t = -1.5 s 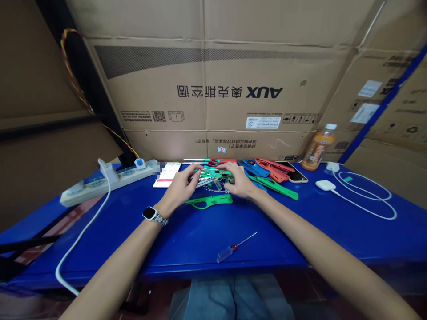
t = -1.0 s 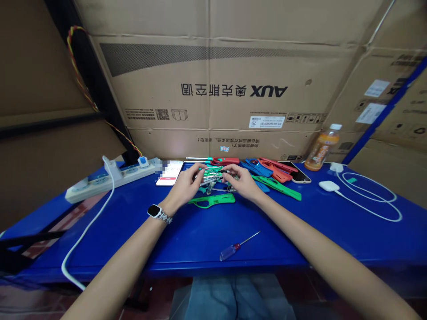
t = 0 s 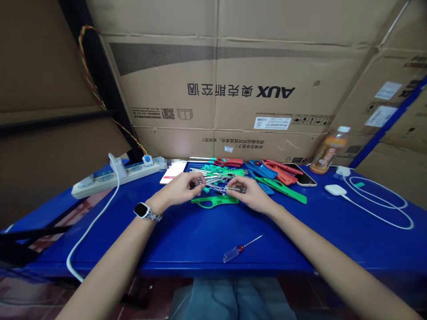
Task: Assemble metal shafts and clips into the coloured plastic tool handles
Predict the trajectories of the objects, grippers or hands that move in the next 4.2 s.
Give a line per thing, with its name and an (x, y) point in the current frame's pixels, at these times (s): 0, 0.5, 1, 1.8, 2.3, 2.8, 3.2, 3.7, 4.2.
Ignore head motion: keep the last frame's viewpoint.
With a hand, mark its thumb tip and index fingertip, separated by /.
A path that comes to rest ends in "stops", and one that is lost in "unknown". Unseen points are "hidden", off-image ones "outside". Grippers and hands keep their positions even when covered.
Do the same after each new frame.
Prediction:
metal shaft with inner mechanism: (202, 187) (191, 203) (193, 201) (188, 199) (192, 198) (191, 199) hidden hidden hidden
left hand: (204, 187)/(204, 189) (205, 195)/(203, 197) (214, 201)/(218, 193) (216, 204)/(219, 194) (218, 201)/(213, 205) (215, 199)/(211, 201) (215, 197)/(214, 192) (212, 200)/(217, 202) (212, 201)/(217, 204)
right hand: (227, 192)/(229, 189) (225, 197)/(223, 193) (224, 193)/(221, 190) (220, 195)/(224, 196) (221, 201)/(222, 201) stops

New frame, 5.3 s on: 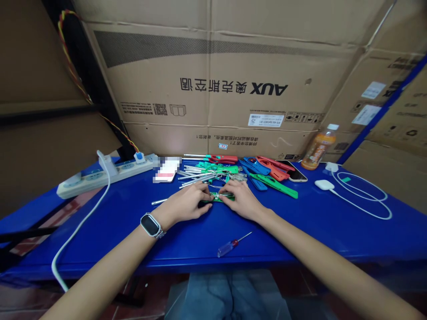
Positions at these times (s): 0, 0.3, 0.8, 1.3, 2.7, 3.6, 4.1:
green plastic handle base half: (218, 198) (217, 199) (218, 199) (218, 199) (217, 200) (214, 198) (206, 200)
left hand: (211, 205)/(213, 204) (212, 205)/(213, 204) (214, 201)/(215, 200) (214, 195)/(218, 196) (207, 199)/(218, 202) (203, 193)/(210, 188) (202, 198)/(204, 198)
right hand: (220, 197)/(219, 195) (221, 197)/(219, 198) (222, 198)/(217, 197) (224, 197)/(220, 198) (225, 198)/(219, 197) (227, 205)/(216, 196) (209, 195)/(207, 195)

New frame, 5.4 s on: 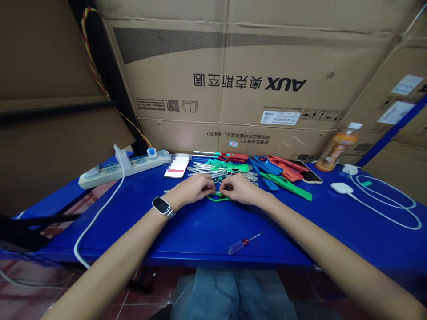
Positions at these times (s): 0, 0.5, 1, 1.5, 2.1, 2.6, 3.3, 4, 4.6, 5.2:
green plastic handle base half: (218, 196) (218, 197) (217, 196) (221, 197) (221, 197) (221, 197) (223, 196) (220, 198) (221, 197) (233, 199)
metal shaft with inner mechanism: (190, 193) (190, 193) (189, 193) (194, 192) (194, 192) (195, 192) (198, 195) (197, 195) (198, 194) (201, 195)
right hand: (224, 193)/(220, 196) (224, 194)/(221, 196) (225, 194)/(222, 196) (227, 194)/(224, 196) (225, 199)/(222, 197) (225, 198)/(224, 197) (229, 197)/(226, 197) (221, 195)/(218, 196) (221, 196)/(218, 196) (236, 168)/(231, 168)

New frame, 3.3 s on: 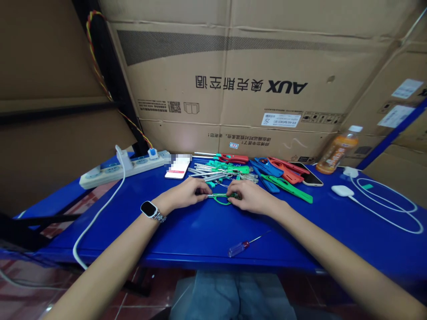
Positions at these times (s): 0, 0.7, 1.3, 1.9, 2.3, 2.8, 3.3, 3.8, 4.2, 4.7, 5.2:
green plastic handle base half: (223, 197) (221, 199) (221, 198) (234, 201) (234, 201) (234, 201) (234, 201) (230, 200) stops
small teal plastic clip: hidden hidden hidden (212, 184) (212, 184) (212, 184) (216, 186) (222, 198) stops
left hand: (208, 197)/(212, 197) (208, 197)/(209, 198) (212, 197)/(213, 194) (213, 198)/(215, 193) (211, 185)/(211, 188) (207, 183)/(208, 184) (211, 184)/(213, 186) (219, 195)/(223, 196) stops
right hand: (229, 198)/(226, 198) (221, 196)/(219, 197) (221, 197)/(219, 197) (236, 169)/(232, 169) (242, 175)/(239, 176) (225, 184)/(224, 185) (226, 187)/(224, 185) (233, 197)/(235, 196) (233, 198)/(234, 197) (233, 198)/(234, 196) (227, 197)/(230, 193)

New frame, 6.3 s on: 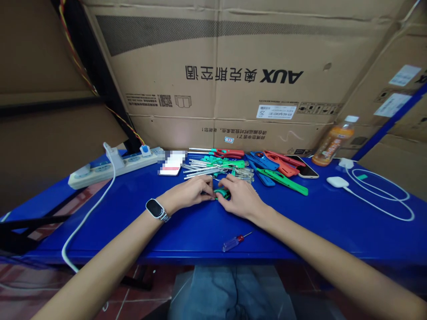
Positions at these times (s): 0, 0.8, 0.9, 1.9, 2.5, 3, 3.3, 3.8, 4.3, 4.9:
green plastic handle base half: (222, 193) (221, 194) (221, 194) (225, 191) (232, 193) (230, 194) (230, 194) (230, 194) (225, 196) (225, 196)
green plastic handle cover half: hidden hidden hidden hidden (222, 154) (227, 146) (228, 168) (224, 189) (225, 192) (225, 193)
left hand: (214, 198)/(215, 201) (213, 197)/(215, 201) (212, 197)/(214, 201) (221, 200)/(222, 190) (223, 200)/(222, 191) (213, 181)/(213, 182) (209, 176)/(208, 180) (207, 177)/(207, 182) (209, 195)/(209, 193) (209, 194)/(207, 193)
right hand: (221, 193)/(220, 190) (222, 192)/(222, 192) (222, 192)/(222, 192) (224, 195)/(222, 191) (226, 164)/(227, 163) (233, 148)/(232, 145) (230, 169)/(229, 173) (226, 198)/(222, 186) (226, 201)/(221, 190) (228, 199)/(228, 193)

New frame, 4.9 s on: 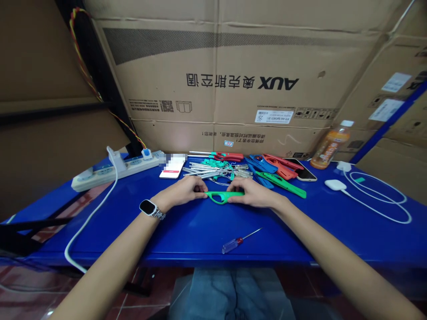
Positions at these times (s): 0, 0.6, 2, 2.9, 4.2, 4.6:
green plastic handle base half: (224, 198) (224, 195) (223, 195) (233, 193) (221, 199) (221, 199)
metal shaft with inner mechanism: (191, 194) (187, 187) (170, 200) stops
screwdriver with clear purple and red handle: (239, 241) (239, 241) hidden (254, 165) stops
left hand: (209, 196)/(207, 195) (205, 194)/(203, 191) (224, 195)/(223, 189) (244, 198)/(241, 191) (228, 183)/(229, 188) (231, 188)/(233, 182)
right hand: (228, 201)/(227, 195) (231, 202)/(231, 197) (233, 184)/(236, 181) (249, 172)/(252, 168) (249, 164)/(255, 164) (248, 165)/(254, 167)

